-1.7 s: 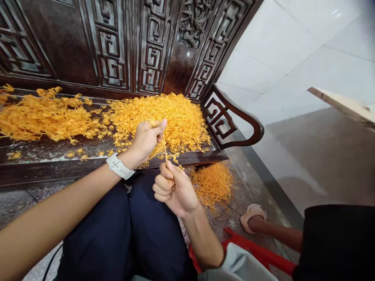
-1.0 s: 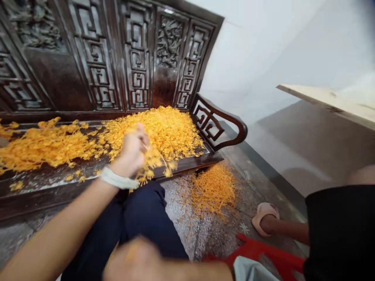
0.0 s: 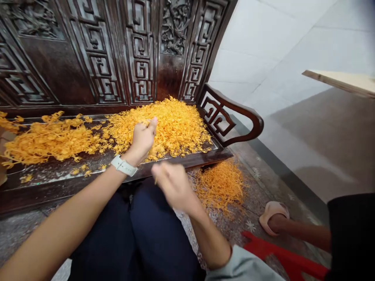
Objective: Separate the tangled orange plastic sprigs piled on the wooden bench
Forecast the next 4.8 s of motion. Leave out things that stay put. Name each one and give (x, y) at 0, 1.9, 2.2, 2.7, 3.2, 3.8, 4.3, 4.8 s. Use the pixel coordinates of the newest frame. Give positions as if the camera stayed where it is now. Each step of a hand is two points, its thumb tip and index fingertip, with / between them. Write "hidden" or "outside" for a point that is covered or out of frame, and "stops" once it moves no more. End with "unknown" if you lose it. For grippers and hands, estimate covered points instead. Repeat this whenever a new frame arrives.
orange plastic sprig: (149, 126) hidden (142, 153) (160, 151) (163, 150) (183, 154) (162, 187) (162, 185)
right hand: (167, 138)/(166, 151) (190, 137)/(181, 139) (167, 149)/(170, 142) (168, 144)/(162, 138) (191, 140)/(176, 143) (186, 145)/(179, 151) (192, 137)/(186, 142) (199, 131)/(185, 147)

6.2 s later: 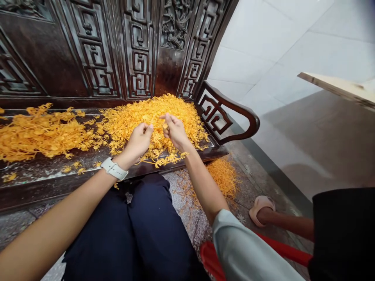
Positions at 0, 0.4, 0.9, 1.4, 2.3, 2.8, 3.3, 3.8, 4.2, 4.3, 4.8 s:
orange plastic sprig: (158, 152) (156, 157) (150, 163) (145, 158) (148, 158) (149, 156) (140, 139) (157, 155) (163, 157) (163, 156) (152, 145)
left hand: (152, 125)/(151, 132) (152, 125)/(146, 128) (156, 131)/(155, 134) (131, 119)/(132, 124) (131, 108)/(132, 122) (130, 110)/(129, 121) (126, 123)/(123, 122) (163, 155)/(145, 153) unknown
right hand: (165, 109)/(160, 119) (151, 128)/(151, 132) (151, 141)/(157, 145) (185, 162)/(182, 167) (165, 132)/(162, 119) (156, 134)/(148, 136) (146, 137)/(143, 136) (164, 123)/(168, 136) (199, 118)/(197, 132) (205, 121)/(203, 134) (195, 96)/(182, 104)

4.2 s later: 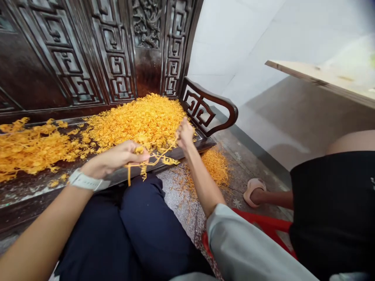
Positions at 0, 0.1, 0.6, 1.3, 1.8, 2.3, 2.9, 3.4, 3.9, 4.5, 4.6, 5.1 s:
orange plastic sprig: (152, 158) (151, 157) (136, 148) (138, 155) (141, 150) (121, 139) (139, 146) (160, 174) (183, 157) (199, 173) (207, 173) (220, 158)
right hand: (180, 116)/(181, 129) (186, 118)/(188, 131) (171, 96)/(163, 104) (176, 116)/(177, 123) (146, 138)/(143, 147) (157, 223)/(158, 227) (137, 146)/(141, 151) (160, 162)/(160, 175) (190, 149)/(183, 157) (201, 167)/(203, 178) (212, 166)/(211, 176) (221, 159)/(203, 165)

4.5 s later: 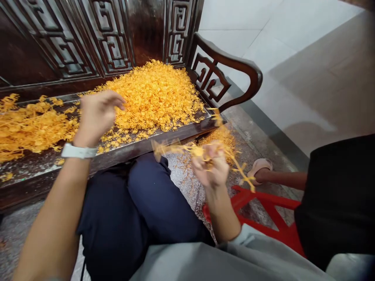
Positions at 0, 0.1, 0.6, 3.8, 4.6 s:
orange plastic sprig: (205, 153) (214, 153) (233, 136) hidden hidden
tangled bunch of orange plastic sprigs: (32, 129) (32, 129) hidden (10, 139) (21, 130)
left hand: (118, 105)/(126, 105) (112, 93)/(112, 89) (229, 136)/(207, 146) (71, 135)/(55, 125) (64, 128)/(40, 113)
right hand: (208, 147)/(209, 158) (222, 145)/(218, 156) (235, 136)/(210, 145) (168, 195)/(169, 196) (67, 114)/(60, 112)

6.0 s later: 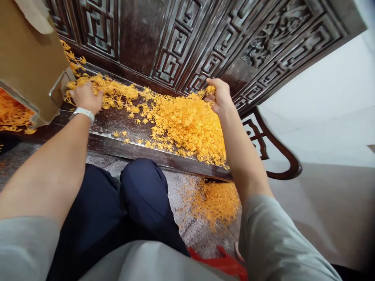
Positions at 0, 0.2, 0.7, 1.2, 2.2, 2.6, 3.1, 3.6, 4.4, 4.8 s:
tangled bunch of orange plastic sprigs: (108, 92) (109, 94) (127, 95) (119, 90) (112, 101) (110, 101) (111, 101) (110, 104) (109, 108) (100, 101)
orange plastic sprig: hidden hidden hidden hidden (153, 111) (148, 122) (140, 153) (166, 146) (262, 147) (266, 134)
left hand: (106, 89)/(95, 89) (125, 90)/(108, 73) (159, 99)/(153, 81) (130, 85)/(128, 74) (138, 110)/(137, 98) (138, 99)/(129, 87) (123, 83)/(102, 79) (161, 101)/(153, 89) (147, 125)/(141, 122) (193, 121)/(182, 100)
right hand: (210, 69)/(214, 85) (209, 59)/(214, 75) (185, 53)/(197, 63) (191, 62)/(197, 68) (160, 113)/(160, 107) (158, 132)/(160, 130) (145, 174)/(141, 176) (181, 154)/(177, 148) (270, 140)/(263, 137) (282, 127)/(280, 125)

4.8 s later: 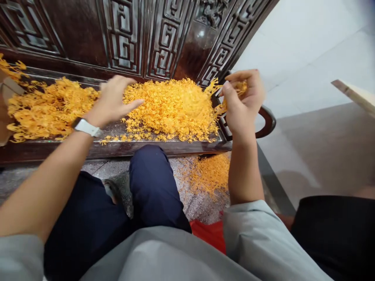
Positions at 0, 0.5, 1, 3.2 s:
orange plastic sprig: (214, 95) (180, 80) (156, 103) (121, 112)
left hand: (144, 103)/(134, 85) (157, 104)/(145, 110) unknown
right hand: (223, 84)/(223, 83) (186, 47)/(190, 55) (177, 76)/(178, 82) (181, 82)/(184, 78)

